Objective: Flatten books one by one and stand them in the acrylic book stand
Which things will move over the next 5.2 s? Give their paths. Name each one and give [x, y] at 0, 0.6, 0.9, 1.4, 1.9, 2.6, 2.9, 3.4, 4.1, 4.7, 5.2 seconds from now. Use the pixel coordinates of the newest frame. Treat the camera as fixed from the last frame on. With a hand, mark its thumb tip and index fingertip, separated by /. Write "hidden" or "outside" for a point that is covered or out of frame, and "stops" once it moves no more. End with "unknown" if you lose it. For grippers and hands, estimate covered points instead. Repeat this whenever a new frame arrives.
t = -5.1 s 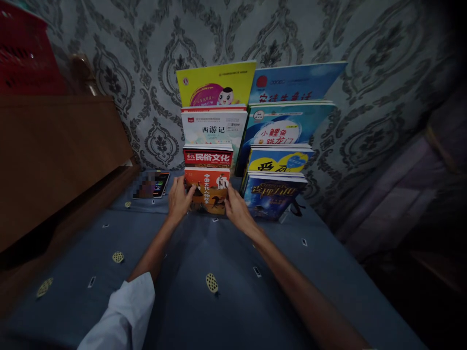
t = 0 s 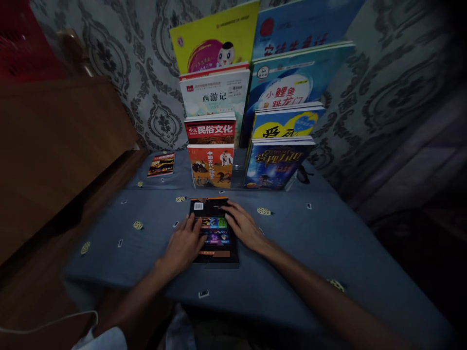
black and orange animal book with lion cover (动物王国): [213, 230] [230, 234] [230, 234] [230, 234] [231, 235] [230, 234] [230, 233] [231, 230] [228, 230] [228, 232] [227, 234]
left hand: [203, 234]/[201, 219] [216, 219]/[214, 208] [219, 215]/[220, 205] [240, 214]/[245, 204] [244, 215]/[251, 205] [245, 215]/[253, 207] [246, 216]/[254, 211] [248, 271]/[262, 264] [208, 211]/[214, 203] [201, 268]/[210, 257] [200, 273]/[210, 262]
right hand: [227, 215]/[220, 208] [246, 215]/[237, 209] [250, 211]/[240, 202] [255, 204]/[248, 193] [255, 203]/[248, 192] [254, 203]/[246, 194] [254, 204]/[244, 195] [249, 208]/[240, 200] [245, 213]/[238, 204] [245, 213]/[236, 204] [198, 244]/[189, 231]

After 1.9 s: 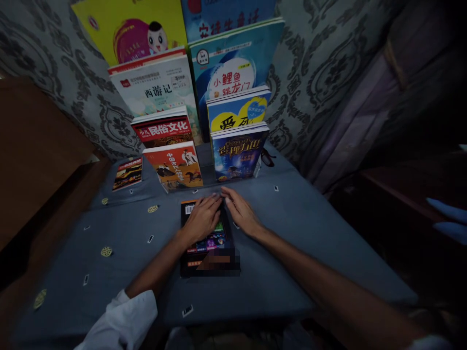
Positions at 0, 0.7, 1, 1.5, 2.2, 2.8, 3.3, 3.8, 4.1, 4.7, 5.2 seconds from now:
left hand: [218, 212]/[224, 200] [219, 212]/[226, 202] [219, 213]/[227, 206] [226, 273]/[240, 261] [182, 216]/[188, 206] [180, 284]/[188, 268] [179, 290]/[188, 274] [179, 290]/[187, 273] stops
right hand: [226, 199]/[218, 188] [225, 199]/[217, 190] [225, 199]/[215, 192] [221, 205]/[213, 197] [219, 210]/[212, 202] [219, 210]/[211, 202] [174, 257]/[164, 244] [200, 217]/[199, 201] [202, 227]/[200, 209] [197, 311]/[180, 273] [223, 314]/[200, 279]

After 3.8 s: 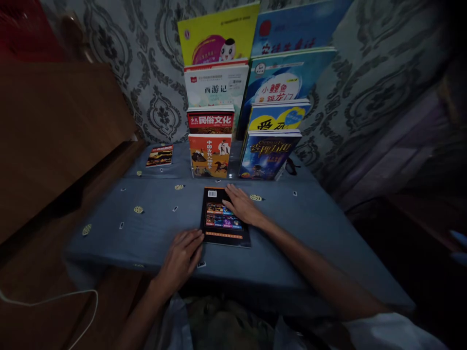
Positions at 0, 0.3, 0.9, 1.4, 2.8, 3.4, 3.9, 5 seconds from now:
black and orange animal book with lion cover (动物王国): [225, 215] [225, 215] [225, 215] [224, 212] [226, 212] [225, 207] [224, 206] [222, 250]
left hand: [199, 246]/[208, 236] [199, 246]/[209, 236] [198, 246]/[209, 235] [200, 247]/[210, 233] [218, 244]/[227, 234] [213, 195]/[216, 189] [211, 193]/[214, 185] [200, 220]/[212, 220]
right hand: [221, 200]/[221, 189] [222, 208]/[222, 194] [211, 266]/[202, 234] [231, 274]/[219, 241] [245, 260]/[235, 234] [233, 206]/[229, 194] [233, 202]/[229, 191] [252, 248]/[239, 240]

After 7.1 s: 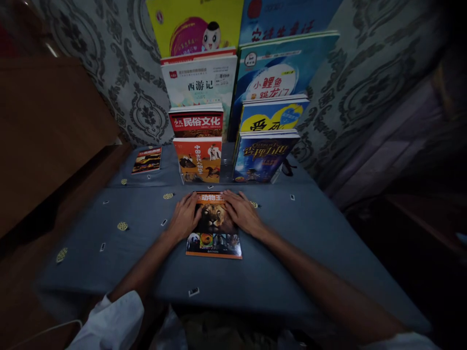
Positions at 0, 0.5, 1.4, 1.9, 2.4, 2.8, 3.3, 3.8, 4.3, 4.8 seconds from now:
left hand: [200, 208]/[200, 196] [205, 210]/[205, 196] [227, 217]/[235, 206] [232, 239]/[244, 228] [235, 269]/[253, 260] [215, 221]/[223, 208] [196, 215]/[201, 203] [188, 248]/[196, 238] [211, 276]/[218, 257] [231, 253]/[235, 241]
right hand: [226, 204]/[217, 196] [232, 194]/[223, 189] [232, 191]/[224, 187] [231, 192]/[223, 189] [231, 194]/[223, 190] [231, 195]/[223, 190] [230, 198]/[222, 192] stops

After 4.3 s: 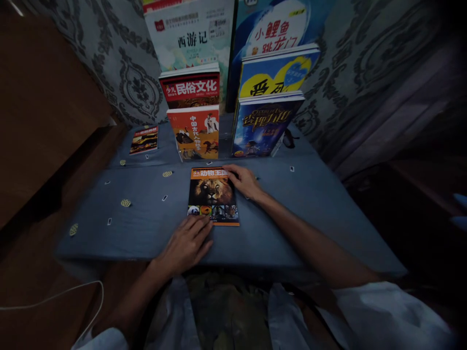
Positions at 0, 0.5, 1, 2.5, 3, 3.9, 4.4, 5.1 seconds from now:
black and orange animal book with lion cover (动物王国): [212, 195] [213, 196] [213, 197] [210, 184] [210, 192] [215, 199] [215, 198] [215, 191]
left hand: [211, 240]/[217, 224] [229, 220]/[233, 210] [195, 179]/[199, 170] unknown
right hand: [228, 173]/[220, 168] [228, 174]/[219, 168] [201, 189]/[193, 176] [226, 164]/[217, 160] [234, 198]/[220, 197] [193, 189]/[192, 175] [223, 183]/[224, 170] [222, 181]/[221, 169]

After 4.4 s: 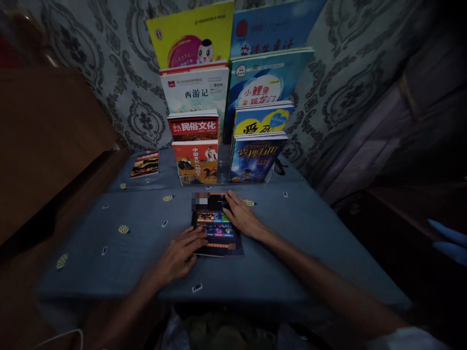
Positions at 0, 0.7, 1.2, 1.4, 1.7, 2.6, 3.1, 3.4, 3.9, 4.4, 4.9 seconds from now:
black and orange animal book with lion cover (动物王国): [216, 224] [215, 216] [214, 217] [215, 216] [216, 216] [217, 226] [221, 269] [220, 260] [213, 191] [199, 161] [203, 160]
left hand: [191, 252]/[210, 243] [198, 214]/[202, 202] [194, 229]/[200, 218] [198, 249]/[208, 240] [229, 261]/[239, 249] [204, 239]/[210, 221] [205, 329]/[212, 261] [193, 296]/[205, 258] [188, 195]/[193, 187] [179, 153]/[182, 146] [182, 158]/[182, 155]
right hand: [223, 208]/[223, 195] [222, 206]/[220, 194] [221, 207]/[220, 193] [221, 207]/[221, 193] [222, 206]/[221, 193] [230, 235]/[221, 217] [257, 296]/[229, 266] [247, 268]/[231, 253] [233, 199]/[225, 197] [215, 161]/[211, 158] [216, 161]/[216, 159]

